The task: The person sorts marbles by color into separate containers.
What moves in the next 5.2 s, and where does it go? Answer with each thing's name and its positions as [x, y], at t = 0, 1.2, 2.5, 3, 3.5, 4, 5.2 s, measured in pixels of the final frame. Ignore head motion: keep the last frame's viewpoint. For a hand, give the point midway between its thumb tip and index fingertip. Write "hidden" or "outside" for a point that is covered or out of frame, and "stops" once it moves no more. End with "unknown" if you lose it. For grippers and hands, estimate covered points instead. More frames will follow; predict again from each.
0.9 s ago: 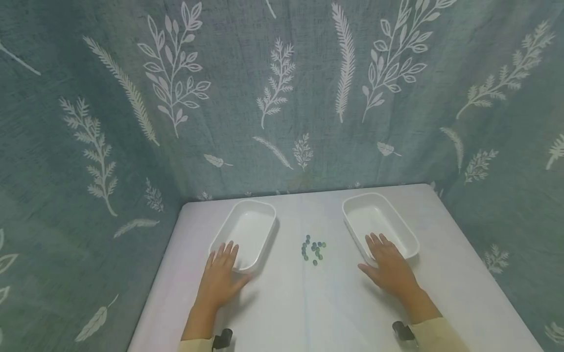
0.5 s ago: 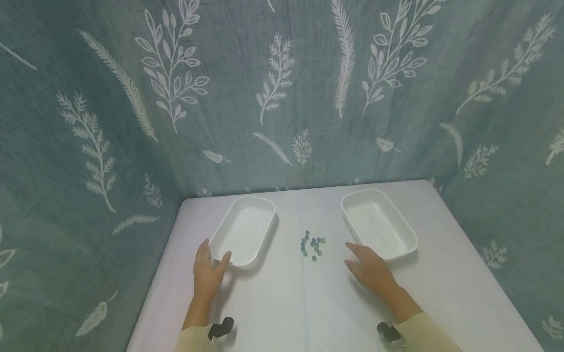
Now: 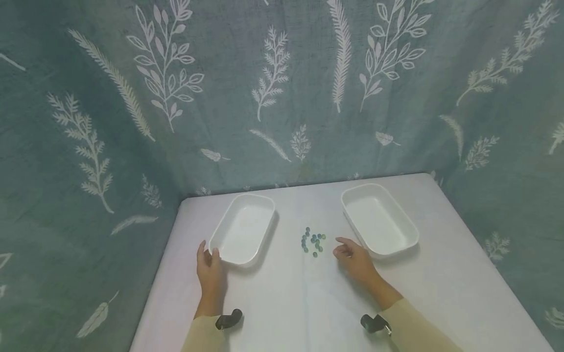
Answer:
green glass marble: [320, 249] [320, 249] [317, 246] [308, 239] [307, 237] [307, 231] [269, 217]
right hand: [328, 244] [312, 245] [311, 245] [302, 238] [302, 237] [302, 232] [270, 221]

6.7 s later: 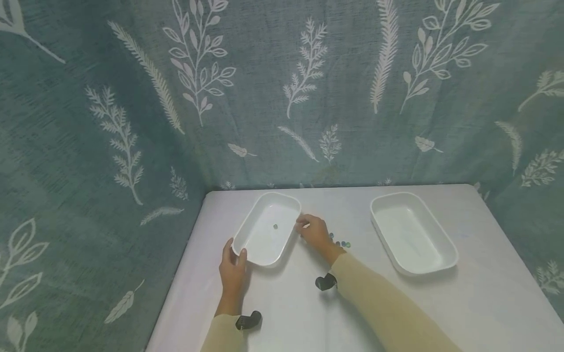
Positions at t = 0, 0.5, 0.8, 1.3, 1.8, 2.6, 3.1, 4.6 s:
green glass marble: hidden hidden hidden [348, 244] [348, 244] [349, 244] [349, 244] [307, 246]
right hand: [289, 223] [309, 229] [325, 233] [339, 236] [342, 241] [340, 241] [340, 240] [296, 242]

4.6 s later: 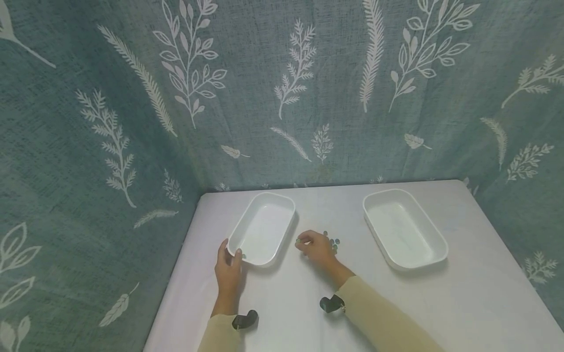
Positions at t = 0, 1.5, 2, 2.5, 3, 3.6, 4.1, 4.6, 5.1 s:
green glass marble: [298, 242] [273, 252] [271, 253] [279, 243] stops
right hand: [290, 240] [265, 250] [264, 252] [265, 253] [269, 251] [299, 245] [318, 244] [326, 249] [324, 254]

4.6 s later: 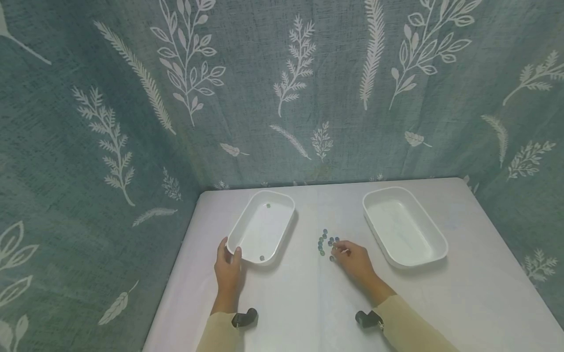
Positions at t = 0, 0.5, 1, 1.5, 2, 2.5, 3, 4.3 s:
green glass marble: [332, 258] [332, 258] [331, 257] [332, 256] [329, 255] [318, 254] [308, 250] [282, 247]
right hand: [326, 247] [324, 252] [323, 255] [323, 253] [320, 252] [309, 251] [299, 248] [271, 248]

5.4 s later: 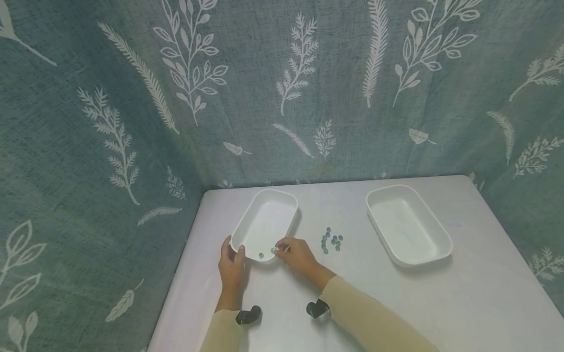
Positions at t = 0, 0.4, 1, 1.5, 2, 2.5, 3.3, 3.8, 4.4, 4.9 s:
green glass marble: [274, 249] [282, 212] stops
right hand: [268, 248] [269, 248] [276, 248] [299, 246] [317, 244] [330, 242] [330, 245] [329, 244] [330, 242] [319, 242]

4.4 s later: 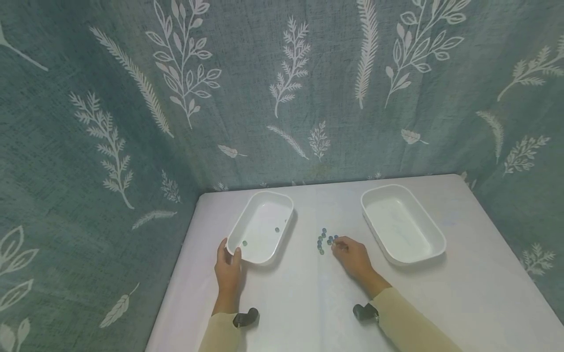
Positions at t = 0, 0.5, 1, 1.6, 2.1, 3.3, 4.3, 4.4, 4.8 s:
green glass marble: [333, 244] [324, 245] [307, 242] [293, 243] [285, 245] [268, 251] [246, 248] stops
right hand: [326, 243] [315, 243] [300, 240] [286, 240] [277, 244] [261, 250] [263, 252] [265, 252] [279, 250]

